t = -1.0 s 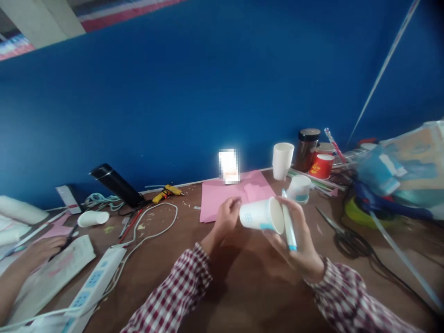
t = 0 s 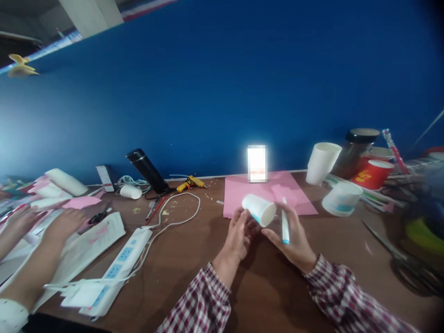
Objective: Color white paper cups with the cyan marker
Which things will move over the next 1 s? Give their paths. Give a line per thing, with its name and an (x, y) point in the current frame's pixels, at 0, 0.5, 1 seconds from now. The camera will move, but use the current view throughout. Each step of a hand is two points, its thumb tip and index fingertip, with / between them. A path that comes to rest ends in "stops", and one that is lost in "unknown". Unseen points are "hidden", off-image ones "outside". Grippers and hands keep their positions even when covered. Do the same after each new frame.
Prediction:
white paper cup with cyan markings: (259, 209) (257, 221) (254, 219)
cyan marker with white barrel: (285, 223) (279, 231) (279, 235)
right hand: (265, 226)/(276, 204) (268, 232)/(266, 215) (269, 231)/(266, 222)

